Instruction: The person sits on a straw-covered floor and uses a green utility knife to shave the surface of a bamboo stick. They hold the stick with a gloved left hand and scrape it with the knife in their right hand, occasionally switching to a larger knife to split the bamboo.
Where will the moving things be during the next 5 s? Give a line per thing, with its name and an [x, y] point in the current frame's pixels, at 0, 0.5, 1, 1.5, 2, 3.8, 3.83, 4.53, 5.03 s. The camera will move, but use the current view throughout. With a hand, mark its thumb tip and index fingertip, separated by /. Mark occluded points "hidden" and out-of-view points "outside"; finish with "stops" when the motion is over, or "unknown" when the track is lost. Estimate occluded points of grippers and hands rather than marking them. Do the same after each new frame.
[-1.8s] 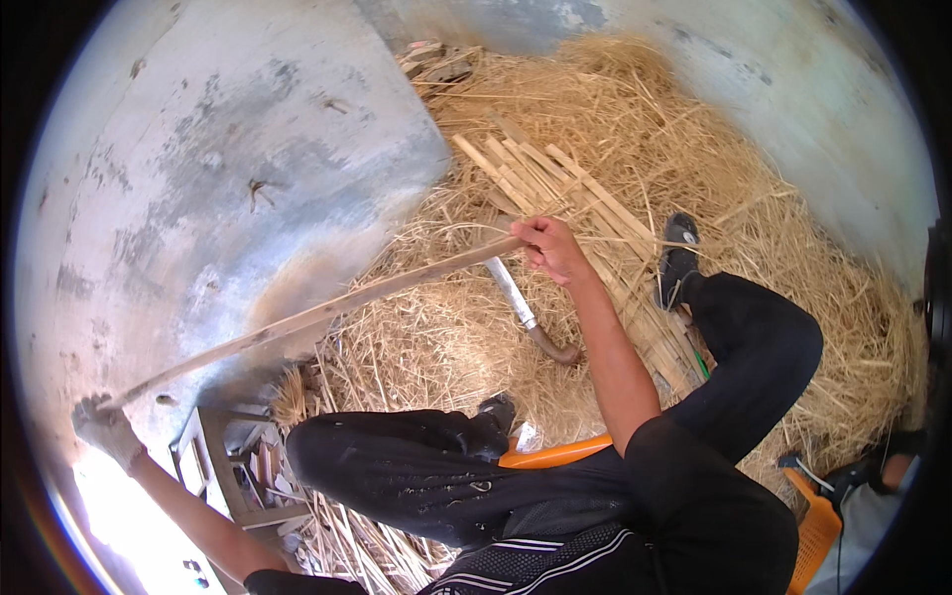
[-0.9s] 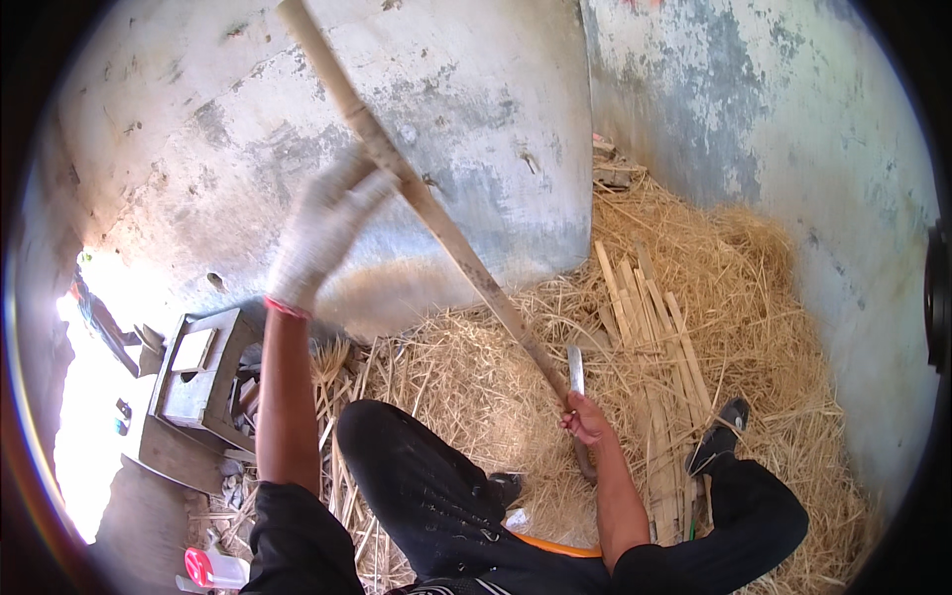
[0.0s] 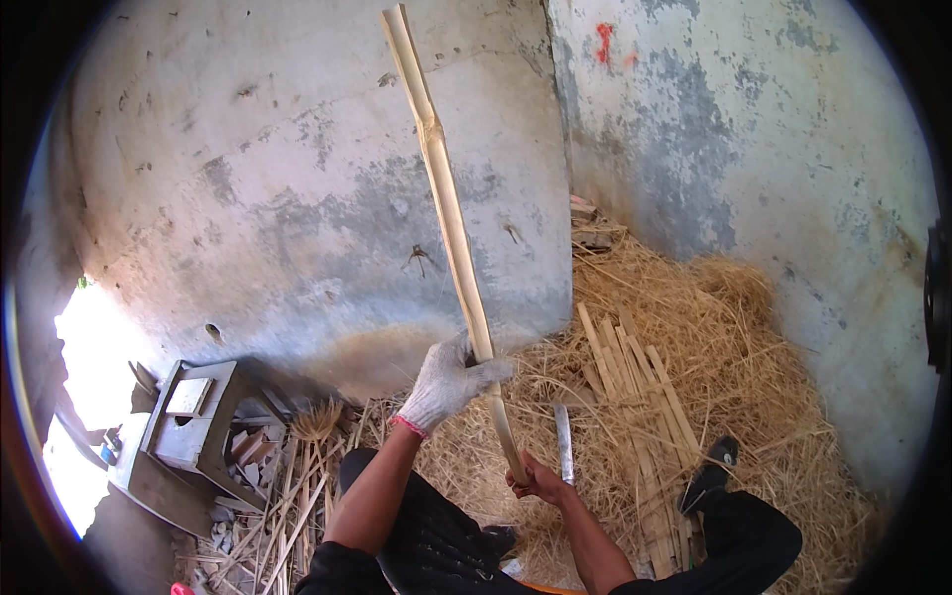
long split bamboo stick: [458, 260] [453, 353] [425, 371] [408, 377] [392, 380] [499, 279] [500, 278] [440, 369] [502, 501]
large steel knife: [565, 449] [565, 449] [571, 451] [616, 444] [815, 441] hidden hidden hidden hidden
green utility knife: [688, 564] [688, 564] [688, 564] [688, 564] hidden [864, 418] [862, 408] [562, 400] [545, 471]
left hand: [508, 364]/[491, 358] [480, 338]/[470, 341] [409, 314]/[437, 318] [391, 314]/[416, 316] [382, 308]/[402, 314] [499, 335]/[500, 329] [505, 335]/[507, 325] [494, 383]/[484, 358] [480, 525]/[489, 499]
right hand: [525, 450]/[507, 476] [580, 464]/[579, 471] [563, 478]/[571, 478] [605, 454]/[614, 467] [833, 464]/[838, 466] [841, 437]/[848, 426] [838, 412]/[844, 399] [550, 409]/[552, 406] [516, 477]/[526, 471]

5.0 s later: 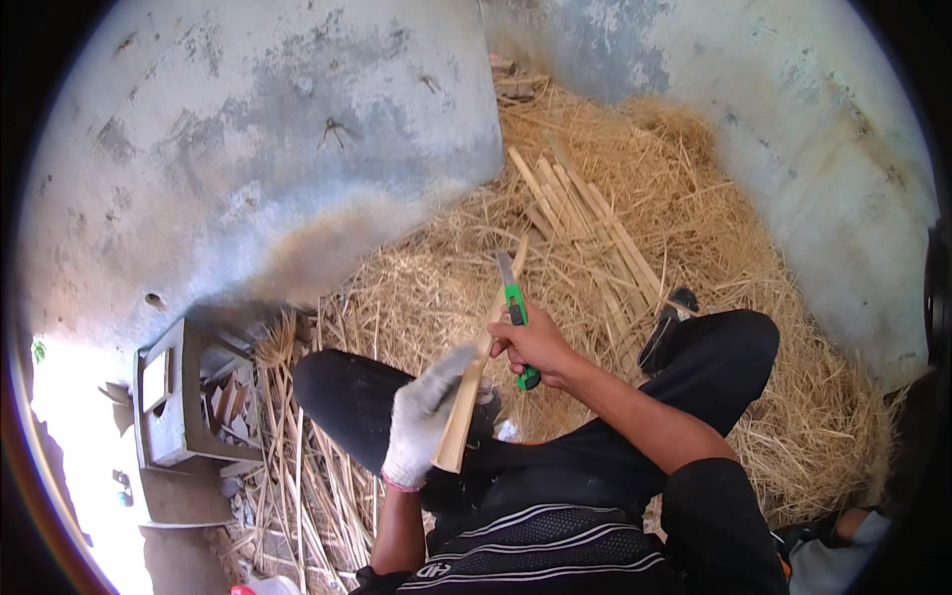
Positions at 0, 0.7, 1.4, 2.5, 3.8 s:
long split bamboo stick: [482, 354] [500, 355] [392, 367] [421, 341] [422, 268]
green utility knife: [518, 312] [519, 314] [512, 328] [426, 370] [450, 350]
left hand: [467, 385]/[469, 354] [532, 421]/[505, 369] [133, 496]/[152, 350] [220, 398]/[315, 396] [232, 273]/[310, 323]
right hand: [489, 325]/[497, 317] [503, 333]/[507, 326] [519, 351]/[515, 333] [438, 387]/[446, 364] [450, 347]/[458, 332]

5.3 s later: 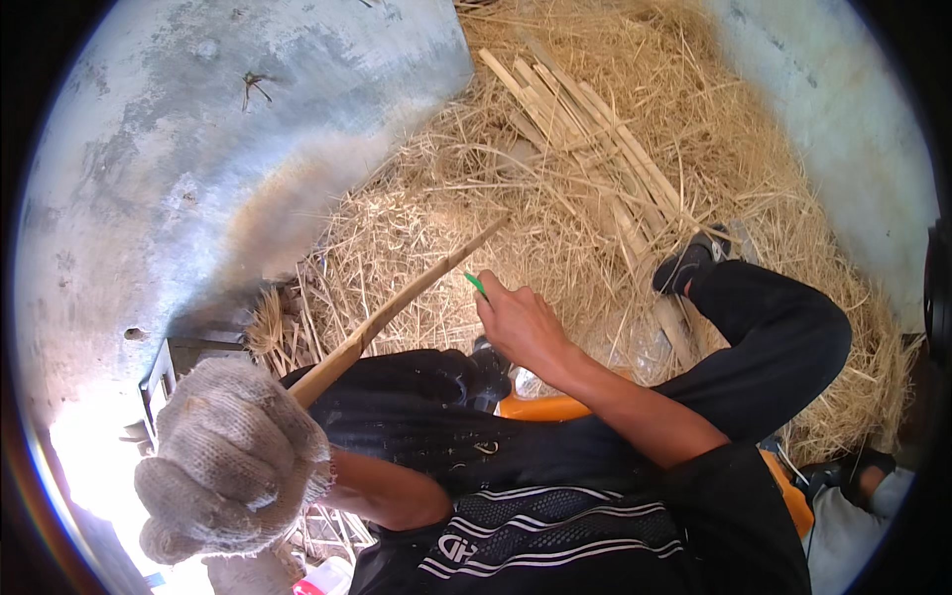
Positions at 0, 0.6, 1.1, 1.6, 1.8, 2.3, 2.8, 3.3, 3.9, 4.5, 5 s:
long split bamboo stick: [372, 327] [358, 340] [328, 329] [356, 342] [339, 355] [354, 367] [361, 334] [330, 340] [308, 336] [293, 344] [327, 354]
green utility knife: [476, 284] [449, 301] [423, 355] [400, 357] [398, 339] [438, 304] [506, 247] [611, 232] [394, 314] [395, 314] [433, 309]
left hand: [155, 536]/[249, 540] [195, 564]/[252, 526] [103, 466]/[217, 475] [124, 500]/[271, 518] [123, 484]/[261, 502] [119, 473]/[249, 492] [115, 452]/[233, 465] [122, 445]/[205, 441] [122, 424]/[185, 429] [119, 432]/[191, 438] [121, 438]/[215, 456]
right hand: [460, 314]/[468, 304] [482, 308]/[481, 289] [426, 356]/[433, 338] [414, 366]/[422, 349] [410, 359]/[417, 339] [455, 321]/[460, 308] [514, 258]/[519, 253] [609, 243]/[616, 230] [414, 344]/[416, 314] [426, 349]/[409, 308] [447, 337]/[466, 333]

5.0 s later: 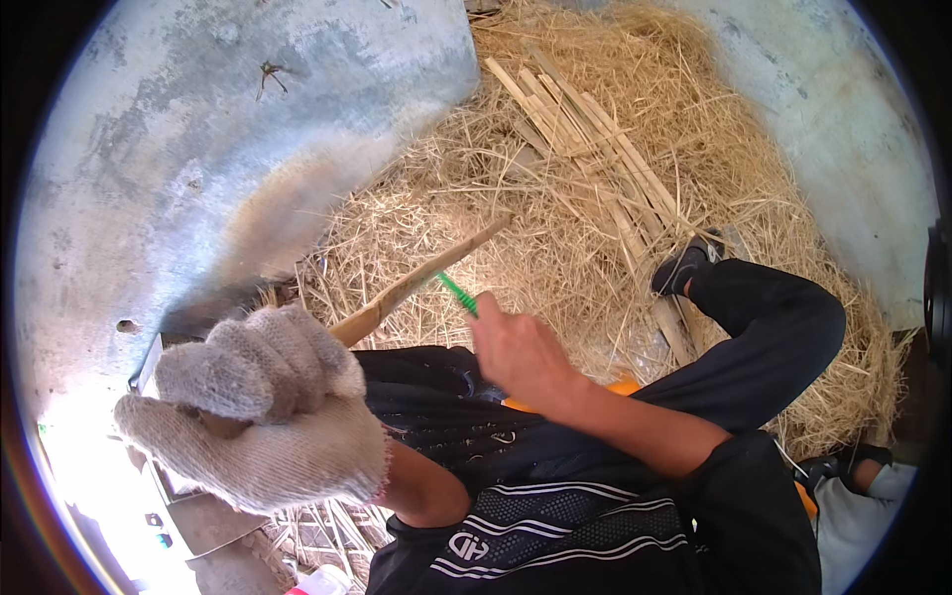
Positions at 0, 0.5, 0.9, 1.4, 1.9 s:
long split bamboo stick: [381, 306] [382, 299] [373, 302] [370, 295] [350, 302]
green utility knife: [457, 293] [456, 289] [445, 276] [483, 285] [631, 187]
left hand: [121, 392]/[238, 419] [118, 413]/[227, 419] [116, 410]/[219, 421] [117, 403]/[211, 403] [112, 402]/[209, 404]
right hand: [470, 321]/[489, 317] [475, 323]/[486, 312] [501, 286]/[509, 282] [493, 294]/[498, 286] [638, 204]/[641, 209]

